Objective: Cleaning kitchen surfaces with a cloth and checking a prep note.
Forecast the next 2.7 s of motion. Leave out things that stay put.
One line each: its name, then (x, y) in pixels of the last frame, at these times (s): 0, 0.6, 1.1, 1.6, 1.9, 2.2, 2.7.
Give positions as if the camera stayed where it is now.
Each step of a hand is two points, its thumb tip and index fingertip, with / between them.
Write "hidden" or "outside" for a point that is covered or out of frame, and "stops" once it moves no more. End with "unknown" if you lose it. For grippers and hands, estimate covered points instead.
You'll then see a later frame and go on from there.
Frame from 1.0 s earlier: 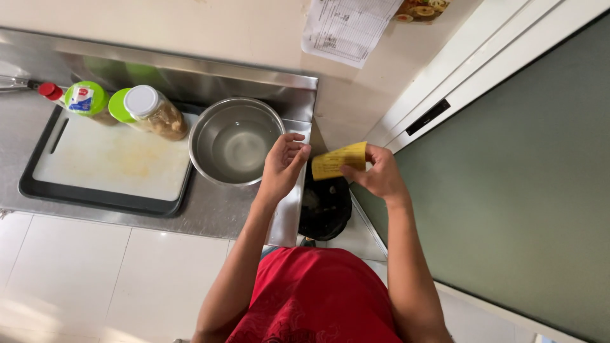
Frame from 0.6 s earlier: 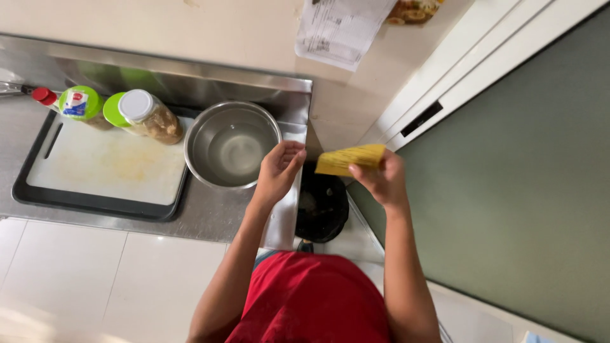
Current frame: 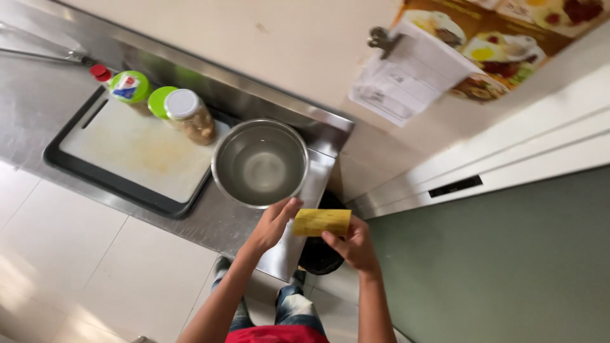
yellow paper note: (321, 222) (122, 246) outside outside outside outside outside
left hand: (294, 201)/(301, 206) (78, 258)/(94, 249) outside outside outside outside outside
right hand: (326, 233)/(326, 221) (138, 254)/(134, 243) outside outside outside outside outside

